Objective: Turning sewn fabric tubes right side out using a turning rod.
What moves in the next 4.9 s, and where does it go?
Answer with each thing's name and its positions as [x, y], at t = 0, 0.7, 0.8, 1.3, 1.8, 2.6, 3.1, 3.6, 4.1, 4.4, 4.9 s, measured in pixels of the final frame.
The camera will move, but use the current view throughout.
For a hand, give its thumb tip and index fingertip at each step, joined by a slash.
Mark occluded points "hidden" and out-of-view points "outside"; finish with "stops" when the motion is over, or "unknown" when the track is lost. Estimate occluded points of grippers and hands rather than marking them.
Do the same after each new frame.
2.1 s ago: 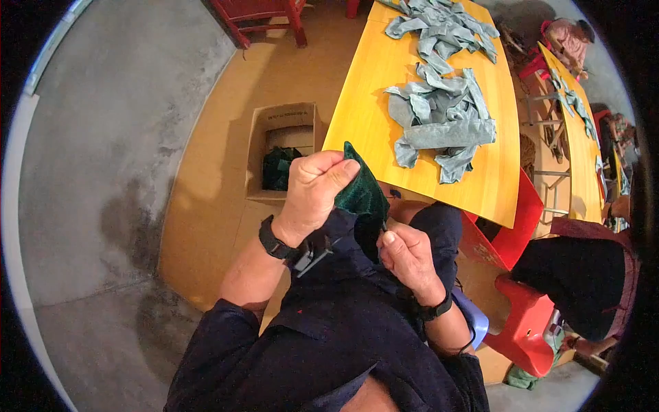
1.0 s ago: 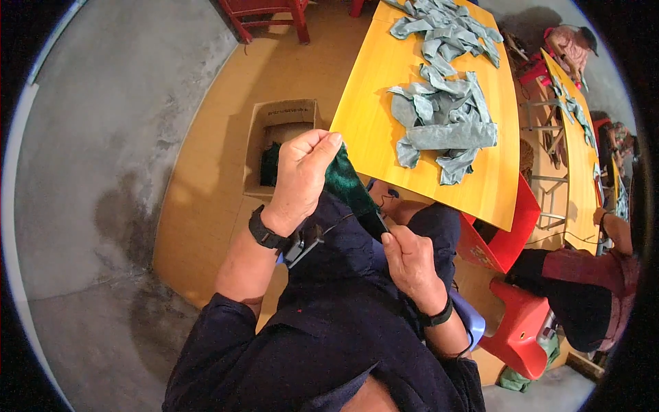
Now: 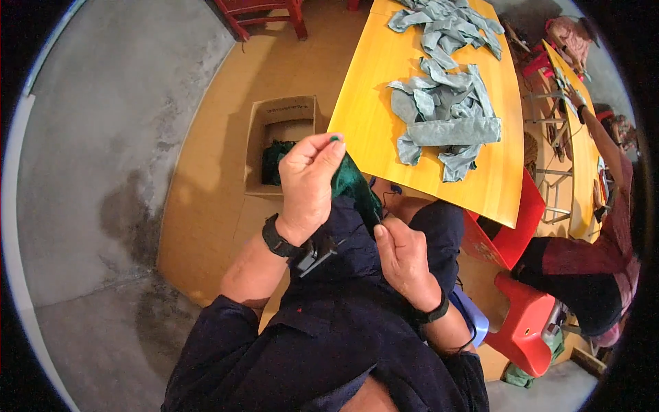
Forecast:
dark green velvet fabric tube: [354, 185] [348, 195] [348, 195] [346, 177] [356, 181] [361, 209] [309, 150] [337, 174] [286, 154] [264, 137] hidden
thin black turning rod: [377, 215] [378, 234] [378, 233] [375, 212] [390, 217] [386, 227] [372, 207] [379, 174] [385, 141] [396, 160] [484, 133]
left hand: [338, 145]/[340, 136] [334, 157]/[337, 149] [337, 160]/[341, 150] [333, 146]/[335, 152] [338, 148]/[348, 146] [357, 191]/[355, 184] [299, 93]/[297, 86] [336, 135]/[338, 127] [226, 112]/[235, 113] [258, 127]/[259, 125] [293, 144]/[294, 142]
right hand: [377, 231]/[381, 234] [383, 243]/[381, 263] [383, 243]/[380, 263] [376, 222]/[383, 230] [391, 230]/[395, 238] [387, 242]/[396, 248] [405, 235]/[408, 236] [363, 213]/[360, 183] [355, 187]/[357, 191] [371, 197]/[372, 203] [454, 143]/[451, 152]

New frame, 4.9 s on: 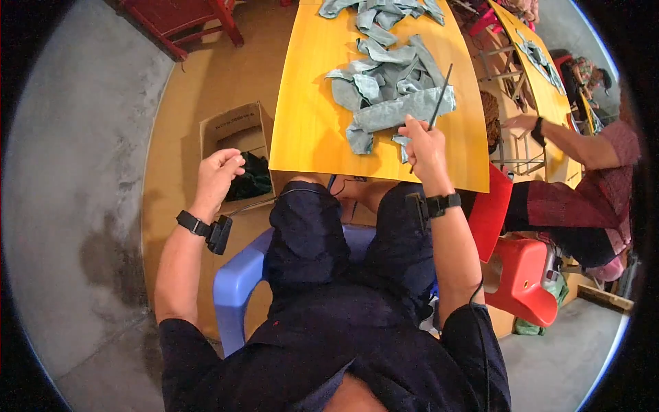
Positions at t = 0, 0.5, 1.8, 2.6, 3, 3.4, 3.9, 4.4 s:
thin black turning rod: [439, 103] [454, 79] [376, 137] [344, 143] [347, 144] [348, 146] [362, 139] [338, 150]
grey-backed green velvet fabric tube: [404, 109] [402, 102] [349, 159] [352, 151] [357, 154] stops
left hand: [240, 159]/[241, 155] [319, 130]/[325, 131] [312, 170]/[334, 162] [317, 179]/[323, 171] [320, 177]/[324, 172] [319, 180]/[323, 179] [323, 179]/[324, 181] [324, 189]/[328, 183]
right hand: [408, 119]/[407, 129] [416, 92]/[417, 97] [342, 172]/[340, 171] [331, 174]/[330, 168] [332, 174]/[331, 179] [336, 177]/[336, 179] [333, 183]/[335, 184] [329, 192]/[335, 194]

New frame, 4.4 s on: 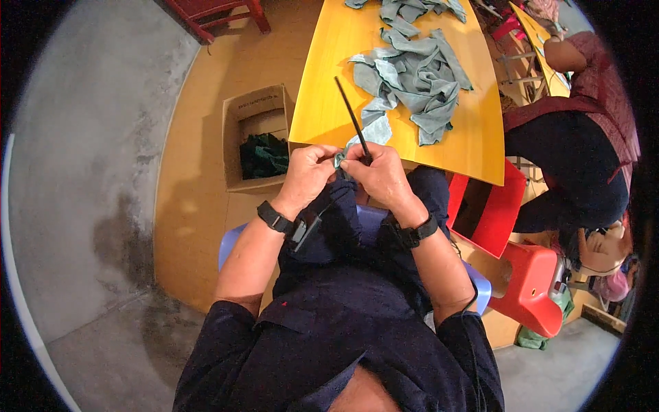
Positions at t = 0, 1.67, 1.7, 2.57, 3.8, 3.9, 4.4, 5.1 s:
thin black turning rod: [355, 123] [344, 107] [344, 96] [374, 160] [361, 196] [358, 199] [358, 222] [360, 219]
grey-backed green velvet fabric tube: [375, 131] [370, 124] [350, 121] [372, 118] [371, 126] [371, 129] [356, 139] [363, 148]
left hand: [340, 160]/[344, 156] [333, 144]/[331, 141] [332, 136]/[330, 133] [347, 146]/[345, 146] [356, 151]/[365, 157] [354, 153]/[363, 160] [350, 169]/[357, 173] [358, 180]/[365, 184]
right hand: [344, 162]/[350, 166] [347, 151]/[353, 150] [347, 142]/[354, 140] [382, 183]/[385, 192] [360, 213]/[361, 227] [358, 214]/[358, 228] [364, 208]/[359, 218] [363, 172]/[361, 174]

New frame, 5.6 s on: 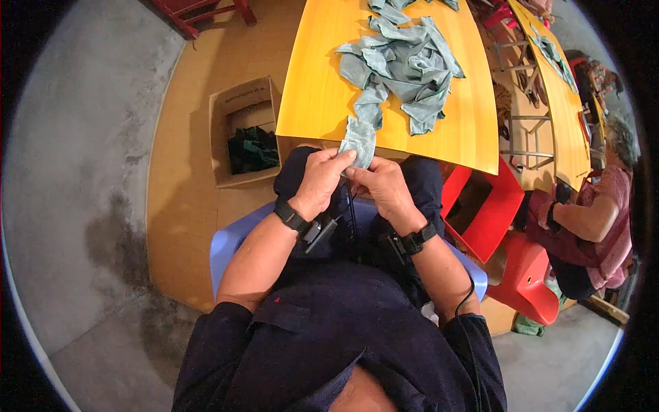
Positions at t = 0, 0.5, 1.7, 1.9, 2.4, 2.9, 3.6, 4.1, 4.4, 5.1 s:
thin black turning rod: [351, 209] [355, 209] [352, 219] [353, 216] [355, 185] [352, 172] [360, 170] [371, 159] [368, 173] [362, 182]
grey-backed green velvet fabric tube: [358, 142] [358, 156] [363, 169] [367, 179] [355, 135] [350, 130] [344, 128] [345, 119] [337, 129] [327, 148]
left hand: [352, 151]/[361, 157] [356, 174]/[361, 177] [352, 173]/[357, 176] [352, 182]/[359, 188] [343, 148]/[348, 146] [336, 117]/[356, 117] [349, 166]/[350, 169] [346, 171]/[348, 156] [304, 114]/[310, 86] [315, 141]/[323, 128]
right hand: [350, 170]/[349, 170] [365, 156]/[358, 163] [352, 194]/[348, 196] [349, 227]/[353, 238] [358, 203]/[356, 214] [360, 195]/[356, 201] [366, 179]/[363, 198] [378, 170]/[371, 189] [376, 182]/[370, 203] [369, 197]/[369, 206]

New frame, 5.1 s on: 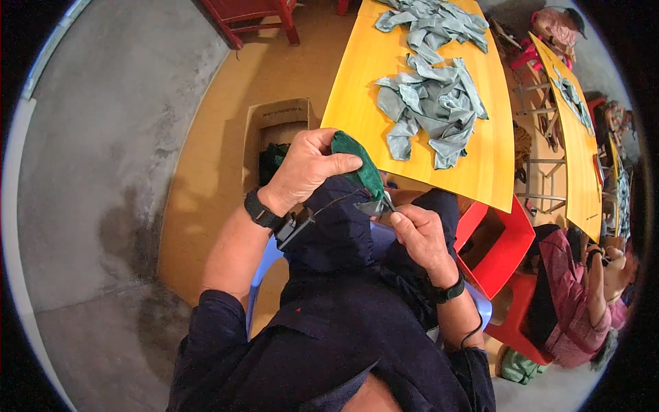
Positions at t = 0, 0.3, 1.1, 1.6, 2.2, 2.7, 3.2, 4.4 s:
thin black turning rod: [388, 203] [388, 203] [385, 196] [385, 211] [379, 232] [376, 242] [377, 256] [376, 242]
grey-backed green velvet fabric tube: [362, 168] [359, 167] [363, 176] [353, 179] [339, 207] [333, 224] [333, 246] [335, 213]
left hand: [355, 160]/[362, 150] [345, 146]/[355, 151] [366, 166]/[363, 162] [346, 161]/[351, 164] [309, 183]/[326, 170] [305, 199]/[321, 197] [307, 216]/[328, 226] [315, 183]/[324, 164]
right hand: [393, 216]/[392, 226] [395, 216]/[395, 223] [398, 212]/[406, 220] [395, 228]/[401, 237] [387, 247]/[394, 258] [381, 258]/[387, 259] [379, 272]/[385, 269] [380, 259]/[388, 263]

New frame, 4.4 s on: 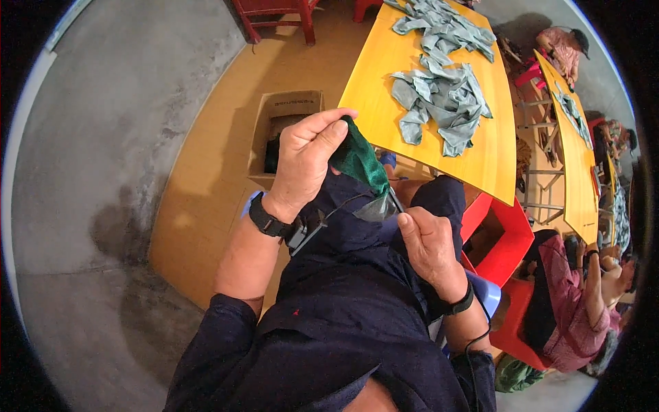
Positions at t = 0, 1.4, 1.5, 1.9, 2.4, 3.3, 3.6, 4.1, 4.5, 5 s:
thin black turning rod: [396, 201] [394, 191] [392, 191] [395, 192] [385, 191] [393, 191] [396, 190] [395, 184] [400, 182] [406, 171]
grey-backed green velvet fabric tube: [361, 162] [355, 153] [354, 151] [357, 158] [357, 150] [357, 152] [360, 153] [362, 143] [364, 147] [371, 123]
left hand: [345, 128]/[354, 115] [331, 122]/[344, 121] [331, 125]/[344, 124] [336, 131]/[345, 139] [340, 129]/[349, 137] [339, 118]/[351, 114] [344, 124]/[356, 122] [340, 115]/[353, 116] [348, 122]/[357, 119] [357, 92]/[366, 97]
right hand: [401, 216]/[406, 225] [400, 205]/[406, 214] [398, 205]/[404, 214] [400, 204]/[407, 214] [394, 198]/[395, 226] [399, 203]/[404, 212] [399, 200]/[405, 212] [399, 196]/[406, 211] [404, 193]/[412, 205] [411, 181]/[419, 199]

